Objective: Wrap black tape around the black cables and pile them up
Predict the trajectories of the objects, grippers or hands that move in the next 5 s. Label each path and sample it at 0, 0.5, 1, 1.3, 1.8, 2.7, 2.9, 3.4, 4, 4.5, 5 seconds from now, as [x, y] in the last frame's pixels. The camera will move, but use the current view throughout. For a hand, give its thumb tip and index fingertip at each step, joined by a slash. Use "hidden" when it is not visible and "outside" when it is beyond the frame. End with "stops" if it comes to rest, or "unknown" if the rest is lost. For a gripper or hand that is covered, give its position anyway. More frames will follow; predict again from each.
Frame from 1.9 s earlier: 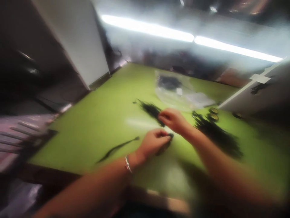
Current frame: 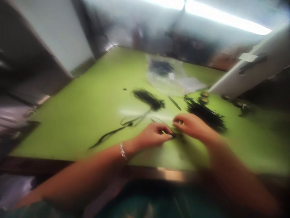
black tape roll: [166, 134] [157, 130] [158, 132] [158, 132] [158, 130] [158, 134] [159, 127] [162, 132] [159, 126] [159, 135] [158, 134]
thin black cable: [163, 124] [173, 114] [153, 115] [154, 115] [156, 114] [152, 116] [153, 114] [154, 117] [152, 118] [155, 120] [156, 118]
left hand: [174, 137]/[172, 137] [166, 120]/[163, 123] [167, 122]/[165, 125] [166, 122]/[165, 126] [165, 117]/[164, 125] [165, 119]/[159, 130] [166, 118]/[162, 128] [168, 118]/[164, 131] [169, 121]/[165, 125] [167, 129]/[166, 134] [165, 119]/[164, 128]
right hand: [174, 123]/[173, 123] [180, 120]/[181, 123] [167, 123]/[167, 125] [169, 121]/[170, 125] [179, 114]/[173, 119] [167, 126]/[162, 124] [174, 122]/[170, 117] [171, 123]/[168, 127] [168, 125]/[165, 121] [173, 124]/[171, 130] [172, 126]/[167, 126]

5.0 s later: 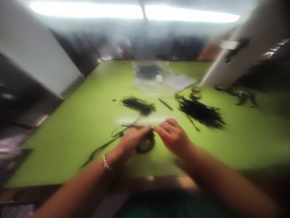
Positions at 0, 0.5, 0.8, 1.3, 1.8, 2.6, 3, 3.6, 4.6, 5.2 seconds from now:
black tape roll: [146, 142] [143, 135] [147, 142] [142, 134] [147, 142] [143, 136] [146, 142] [145, 139] [142, 133] [144, 132]
thin black cable: [141, 126] [141, 130] [142, 132] [145, 132] [148, 129] [148, 132] [153, 128] [152, 127] [153, 131] [156, 127]
left hand: [150, 125]/[152, 134] [154, 130]/[153, 134] [155, 130]/[154, 136] [154, 131]/[152, 135] [154, 128]/[154, 133] [153, 132]/[152, 136] [154, 134]/[155, 130] [152, 125]/[150, 130] [154, 130]/[152, 134] [155, 133]/[154, 121]
right hand: [158, 131]/[153, 132] [156, 131]/[155, 131] [158, 130]/[159, 135] [156, 133]/[155, 132] [160, 128]/[161, 134] [155, 133]/[158, 138] [162, 126]/[161, 130] [158, 128]/[160, 132] [156, 133]/[157, 136] [165, 126]/[164, 130]

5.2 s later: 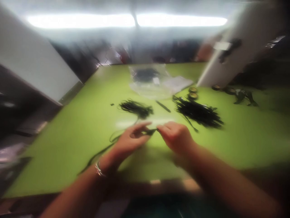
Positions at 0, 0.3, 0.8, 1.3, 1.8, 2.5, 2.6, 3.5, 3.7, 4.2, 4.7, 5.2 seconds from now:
black tape roll: [141, 135] [141, 143] [140, 149] [141, 140] [143, 145] [142, 136] [142, 136] [142, 138] [142, 135] [141, 136] [142, 138] [144, 140]
thin black cable: [153, 130] [152, 131] [151, 133] [154, 135] [153, 133] [154, 133] [154, 133] [154, 134] [155, 132] [154, 134] [155, 132] [153, 136]
left hand: [152, 136]/[151, 124] [151, 130]/[149, 135] [149, 132]/[148, 141] [152, 138]/[152, 140] [151, 131]/[151, 138] [153, 139]/[153, 135] [154, 138]/[151, 135] [151, 137]/[152, 135] [151, 138]/[153, 125] [149, 135]/[153, 125] [151, 136]/[150, 120] [147, 138]/[153, 121]
right hand: [162, 129]/[161, 133] [160, 130]/[158, 131] [158, 132]/[152, 130] [155, 135]/[156, 139] [157, 133]/[157, 136] [156, 134]/[156, 137] [157, 132]/[157, 135] [156, 134]/[155, 138] [159, 131]/[157, 134] [154, 135]/[153, 135] [159, 131]/[159, 135] [153, 137]/[153, 140]

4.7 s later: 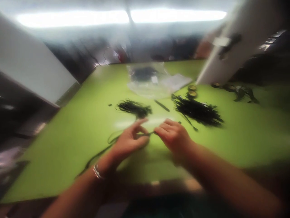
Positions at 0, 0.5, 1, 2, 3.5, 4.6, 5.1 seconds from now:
black tape roll: [141, 139] [142, 141] [142, 144] [141, 139] [143, 144] [155, 167] [162, 167]
thin black cable: [154, 132] [152, 137] [155, 132] [155, 132] [152, 137] [167, 162] [189, 169]
left hand: [149, 136]/[148, 120] [146, 138]/[151, 122] [149, 137]/[146, 115] [147, 139]/[148, 117] [151, 138]/[148, 120] [165, 168]/[162, 171] unknown
right hand: [158, 131]/[158, 135] [152, 137]/[152, 140] [157, 131]/[159, 133] [159, 131]/[160, 137] [149, 137]/[157, 144] [164, 167]/[174, 176] unknown

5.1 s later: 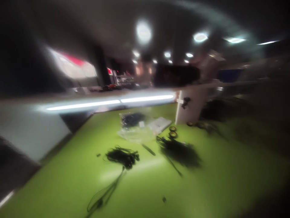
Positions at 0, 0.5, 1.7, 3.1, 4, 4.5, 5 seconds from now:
black tape roll: outside outside [147, 204] [134, 195] stops
thin black cable: outside outside [160, 150] hidden hidden hidden hidden
thin black cable: [106, 191] [106, 191] [106, 191] [139, 151] [124, 168] [129, 171] [134, 163]

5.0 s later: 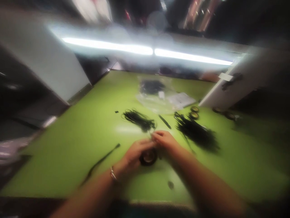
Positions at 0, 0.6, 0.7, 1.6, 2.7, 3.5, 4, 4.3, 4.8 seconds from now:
black tape roll: [149, 156] [150, 159] [150, 159] [142, 145] [148, 152] [143, 150] stops
thin black cable: [153, 130] [152, 133] [157, 121] [151, 130] [151, 132] [147, 119] [139, 135] stops
left hand: [156, 143]/[156, 144] [157, 146]/[156, 148] [157, 146]/[157, 149] [147, 134]/[147, 132] [153, 142]/[155, 142] [149, 138]/[149, 143] [150, 139]/[149, 142] stops
right hand: [150, 134]/[153, 140] [152, 133]/[152, 134] [158, 127]/[157, 128] [157, 133]/[156, 135] [155, 138]/[155, 142] [156, 134]/[154, 134] [154, 139]/[152, 142] stops

